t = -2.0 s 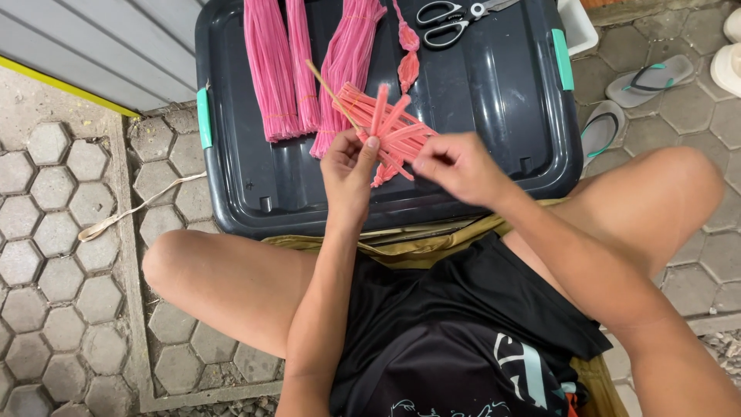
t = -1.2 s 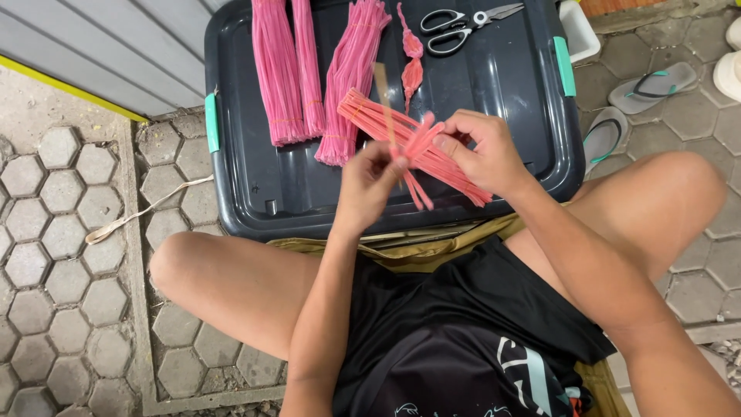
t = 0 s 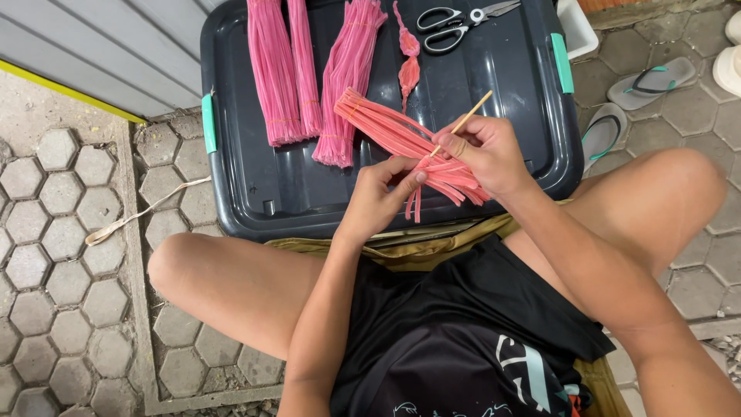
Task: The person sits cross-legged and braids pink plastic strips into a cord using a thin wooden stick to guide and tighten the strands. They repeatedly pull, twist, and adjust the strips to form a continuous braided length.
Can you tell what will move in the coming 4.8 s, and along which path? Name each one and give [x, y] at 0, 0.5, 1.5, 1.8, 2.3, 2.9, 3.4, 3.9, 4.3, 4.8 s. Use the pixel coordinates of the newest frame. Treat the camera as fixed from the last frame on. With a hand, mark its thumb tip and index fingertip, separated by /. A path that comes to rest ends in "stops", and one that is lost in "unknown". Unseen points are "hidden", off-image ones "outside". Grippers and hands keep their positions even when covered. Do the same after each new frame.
thin wooden stick: [461, 124] [461, 126] [434, 147] [432, 149] [441, 141] [451, 129] [437, 140] [432, 164] [421, 177] [429, 158]
coral pipe-cleaner piece with twisted stem: [424, 174] [425, 170] [402, 157] [413, 159] [413, 166] [390, 154] [375, 150] [375, 136] [397, 151] [392, 146]
left hand: [425, 172]/[429, 168] [424, 169]/[428, 159] [409, 168]/[399, 144] [408, 173]/[414, 154] [421, 174]/[415, 163] [383, 149]/[382, 146] [352, 141]/[355, 141] [370, 143]/[366, 141] [399, 156]/[400, 144] [403, 149]/[404, 146]
right hand: [437, 135]/[436, 138] [432, 138]/[433, 143] [415, 156]/[413, 157] [412, 168]/[413, 164] [434, 157]/[433, 159] [459, 147]/[464, 153] [450, 149]/[457, 151] [429, 160]/[433, 160] [417, 165]/[418, 161] [407, 161]/[407, 158]

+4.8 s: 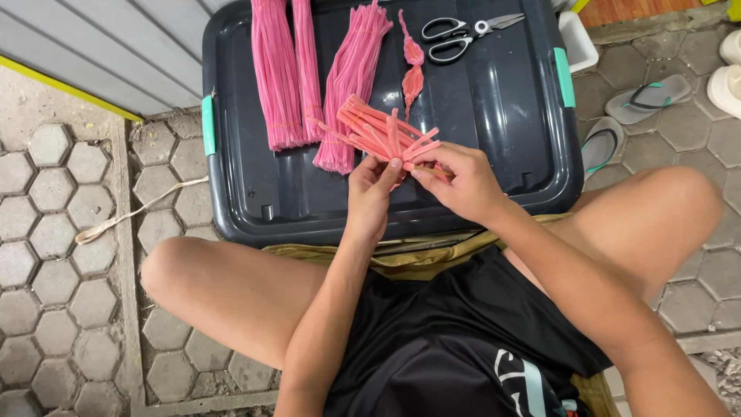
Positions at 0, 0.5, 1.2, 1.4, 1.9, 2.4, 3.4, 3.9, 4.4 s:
thin wooden stick: [431, 166] [436, 153] [394, 235] [404, 196] [400, 198] [488, 92] [471, 120] [445, 138] [459, 119]
coral pipe-cleaner piece with twisted stem: [394, 153] [394, 150] [285, 122] [319, 129] [334, 133] [395, 138] [430, 138] [411, 153] [422, 149]
left hand: [404, 156]/[406, 153] [402, 153]/[402, 154] [288, 126]/[292, 134] [323, 128]/[327, 136] [337, 135]/[339, 138] [392, 143]/[398, 150] [414, 154]/[415, 150] [383, 147]/[415, 130] [419, 158]/[420, 134]
right hand: [409, 168]/[408, 165] [407, 171]/[410, 167] [382, 233]/[384, 233] [388, 206]/[390, 201] [387, 220]/[389, 224] [478, 115]/[476, 125] [430, 126]/[429, 143] [411, 154]/[421, 173] [432, 146]/[430, 138]

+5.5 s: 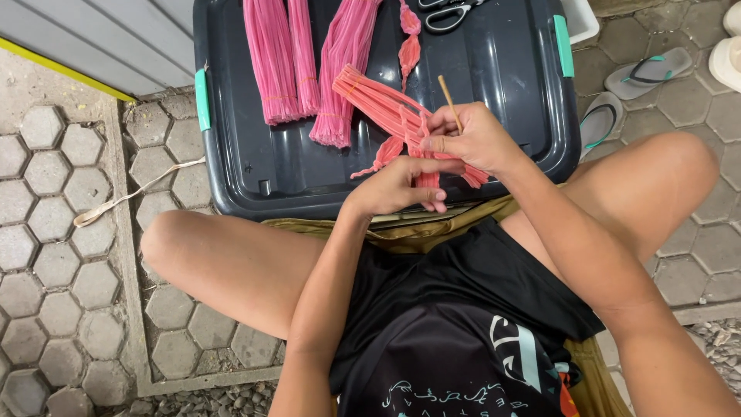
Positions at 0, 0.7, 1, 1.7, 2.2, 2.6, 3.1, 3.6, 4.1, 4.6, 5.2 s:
thin wooden stick: [450, 104] [452, 109] [446, 118] [434, 137] [433, 163] [420, 159] [418, 126] [435, 97] [425, 118] [419, 125] [486, 67]
coral pipe-cleaner piece with twisted stem: [421, 153] [400, 133] [398, 136] [397, 130] [398, 135] [394, 133] [389, 137] [379, 142] [400, 158] [411, 174] [439, 108]
left hand: [445, 198]/[465, 164] [374, 126]/[412, 93] [377, 126]/[420, 99] [399, 131]/[401, 92] [401, 133]/[408, 100] [391, 126]/[396, 93] [360, 124]/[408, 102] [352, 121]/[414, 119] [385, 146]/[436, 178] [397, 155]/[449, 207] [434, 184]/[425, 111]
right hand: [419, 146]/[422, 132] [408, 134]/[411, 120] [410, 133]/[403, 125] [413, 137]/[412, 126] [413, 139]/[412, 136] [412, 131]/[406, 133] [407, 142]/[406, 149] [423, 111]/[422, 134] [405, 149]/[404, 143] [406, 164]/[402, 162] [446, 94]/[441, 97]

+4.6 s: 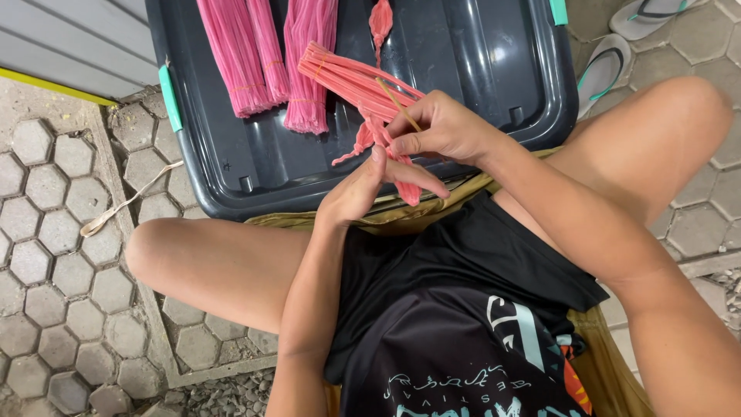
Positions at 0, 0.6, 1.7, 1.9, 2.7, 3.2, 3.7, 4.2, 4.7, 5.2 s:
thin wooden stick: [399, 107] [468, 31] [453, 66] [425, 81] [423, 93] [425, 91] [424, 99] [445, 128] [425, 83] [414, 119]
coral pipe-cleaner piece with twisted stem: [396, 162] [420, 85] [349, 105] [344, 105] [365, 115] [360, 117] [378, 113] [389, 130] [378, 129] [375, 119]
left hand: [376, 146]/[441, 194] [422, 171]/[404, 90] [360, 97]/[352, 86] [360, 94]/[352, 86] [378, 109]/[377, 105] [381, 104]/[374, 95] [382, 109]/[383, 104] [391, 134]/[400, 119] [391, 126]/[381, 110] [391, 116]/[373, 98]
right hand: [389, 151]/[387, 149] [426, 67]/[420, 72] [403, 80]/[405, 72] [402, 84]/[409, 83] [389, 108]/[387, 108] [384, 111]/[376, 110] [380, 105]/[382, 115] [391, 135]/[395, 136] [400, 118]/[411, 126] [391, 146]/[406, 165]

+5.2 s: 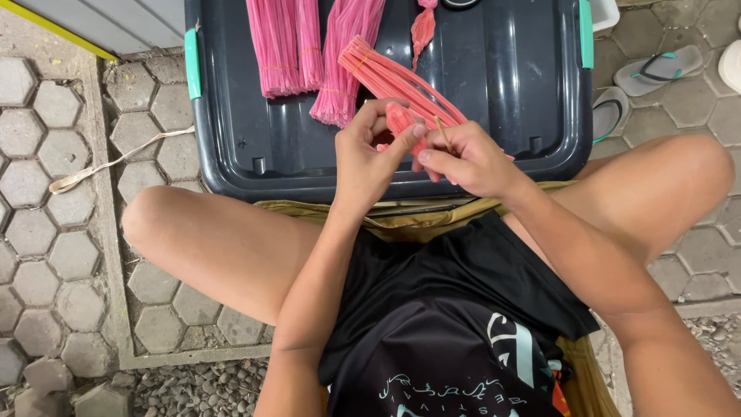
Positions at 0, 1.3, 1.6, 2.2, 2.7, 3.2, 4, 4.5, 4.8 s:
thin wooden stick: [443, 134] [455, 131] [442, 142] [465, 111] [453, 114] [477, 42] [436, 83] [421, 90] [437, 85]
coral pipe-cleaner piece with twisted stem: [406, 127] [411, 131] [408, 137] [411, 118] [405, 120] [439, 46] [461, 45] stops
left hand: [425, 127]/[409, 107] [398, 111]/[402, 108] [398, 113]/[410, 123] [388, 105]/[394, 118] [388, 102]/[397, 116] [377, 92]/[388, 92] [205, 163]/[199, 133] [188, 154]/[179, 139] [414, 137]/[420, 109]
right hand: [417, 156]/[427, 177] [419, 140]/[431, 132] [412, 148]/[426, 145] [428, 121]/[427, 116] [417, 122]/[415, 118] [450, 62]/[458, 43] [428, 103]/[429, 97] [419, 110]/[420, 111] [432, 99]/[431, 104]

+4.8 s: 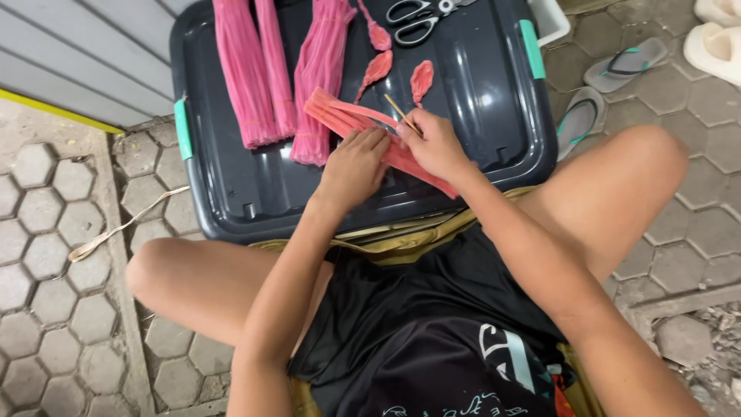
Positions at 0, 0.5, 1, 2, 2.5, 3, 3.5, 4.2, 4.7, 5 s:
thin wooden stick: [402, 115] hidden hidden [413, 123] [368, 163] [377, 150] [395, 136] [388, 159] [388, 169] [385, 181]
single coral pipe cleaner: [376, 119] [364, 125] [355, 205] [354, 230] [303, 166] [283, 170] [381, 155] [371, 153] stops
left hand: [389, 163]/[390, 138] [335, 112]/[349, 89] [330, 123]/[350, 119] [379, 147]/[391, 165] [185, 129]/[199, 129] [123, 162]/[142, 157] [374, 149]/[384, 155] [366, 146]/[384, 158] [354, 144]/[373, 157] [358, 144]/[376, 157]
right hand: [399, 128]/[400, 132] [393, 152]/[395, 160] [377, 158]/[372, 155] [387, 145]/[384, 139] [361, 174]/[357, 188] [374, 169]/[376, 181] [386, 150]/[387, 165] [384, 146]/[381, 147] [388, 149]/[384, 145] [385, 160]/[376, 151]

